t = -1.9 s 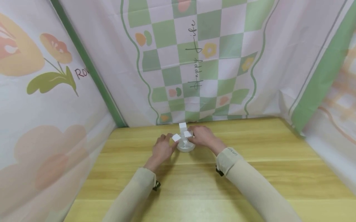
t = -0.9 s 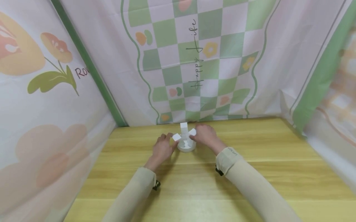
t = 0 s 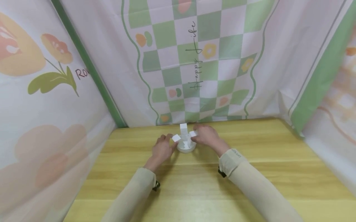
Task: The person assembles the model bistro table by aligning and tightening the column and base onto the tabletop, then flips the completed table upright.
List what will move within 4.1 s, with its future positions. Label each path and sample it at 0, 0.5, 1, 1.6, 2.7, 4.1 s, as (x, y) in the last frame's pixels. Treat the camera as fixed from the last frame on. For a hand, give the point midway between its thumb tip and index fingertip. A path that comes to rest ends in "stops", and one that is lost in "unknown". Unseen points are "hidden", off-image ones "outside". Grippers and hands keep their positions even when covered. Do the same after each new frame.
right hand: (200, 135) (201, 137) (201, 138) (201, 137) (204, 143) (203, 144)

